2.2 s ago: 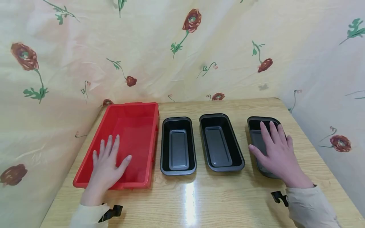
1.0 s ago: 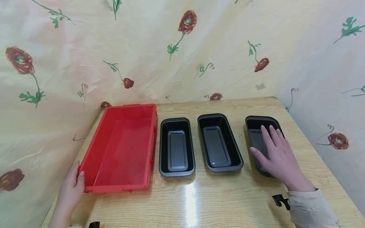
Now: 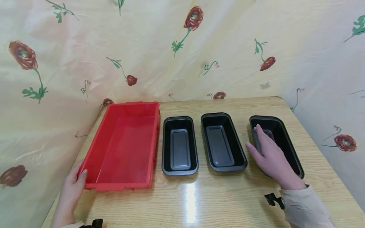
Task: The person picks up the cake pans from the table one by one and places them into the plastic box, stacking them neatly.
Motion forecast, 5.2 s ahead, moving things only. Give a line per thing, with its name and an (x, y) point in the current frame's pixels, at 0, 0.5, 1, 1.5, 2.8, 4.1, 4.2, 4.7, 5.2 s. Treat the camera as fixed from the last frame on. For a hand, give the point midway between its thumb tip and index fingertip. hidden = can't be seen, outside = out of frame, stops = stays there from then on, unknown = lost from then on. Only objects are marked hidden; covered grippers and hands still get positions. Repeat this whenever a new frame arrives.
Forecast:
right hand: (259, 133) (247, 134) (231, 138) (219, 143) (204, 153) (202, 156) (201, 157) (202, 155) (204, 153)

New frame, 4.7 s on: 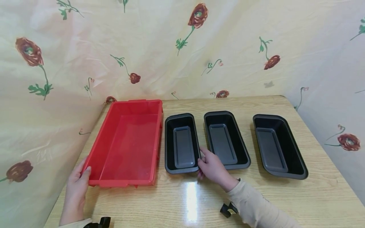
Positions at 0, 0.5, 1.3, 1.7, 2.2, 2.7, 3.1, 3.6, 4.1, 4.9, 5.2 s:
small black loaf pan: (182, 144) (183, 144) (187, 143) (186, 140) (186, 137) (184, 136) (184, 135) (181, 134) (180, 134) (176, 133) (173, 132)
right hand: (205, 153) (207, 152) (211, 152) (211, 149) (211, 146) (209, 145) (209, 144) (207, 143) (206, 142) (202, 141) (200, 141)

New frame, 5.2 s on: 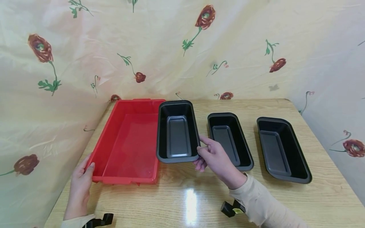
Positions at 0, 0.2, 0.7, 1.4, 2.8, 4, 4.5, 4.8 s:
small black loaf pan: (178, 132) (175, 131) (167, 131) (156, 133) (137, 134) (137, 137) stops
right hand: (204, 142) (201, 140) (192, 140) (179, 139) (157, 140) (152, 144) stops

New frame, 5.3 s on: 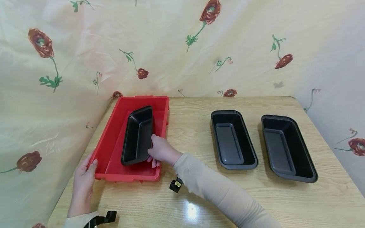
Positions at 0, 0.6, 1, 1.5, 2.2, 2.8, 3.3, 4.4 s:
right hand: (154, 148) (154, 151) (155, 152) (154, 149) (160, 149) (186, 144) (210, 145) (253, 146)

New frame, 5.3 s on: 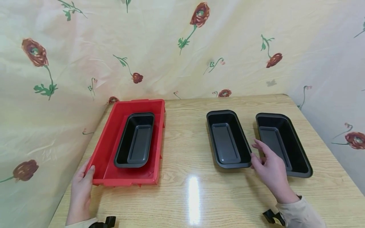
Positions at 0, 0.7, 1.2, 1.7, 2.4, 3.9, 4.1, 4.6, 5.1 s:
right hand: (259, 146) (260, 150) (258, 154) (257, 154) (256, 153) (253, 153) (253, 153) stops

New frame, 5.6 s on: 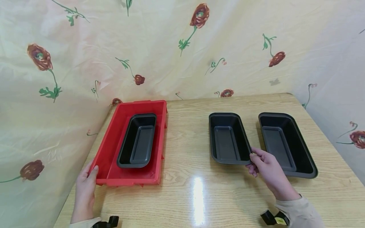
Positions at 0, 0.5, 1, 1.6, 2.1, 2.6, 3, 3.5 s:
black loaf pan: (230, 139) (229, 139) (229, 138) (229, 138) (228, 137) (226, 137) (224, 136) (221, 136)
right hand: (257, 151) (257, 150) (257, 150) (257, 149) (256, 148) (254, 148) (253, 147) (250, 147)

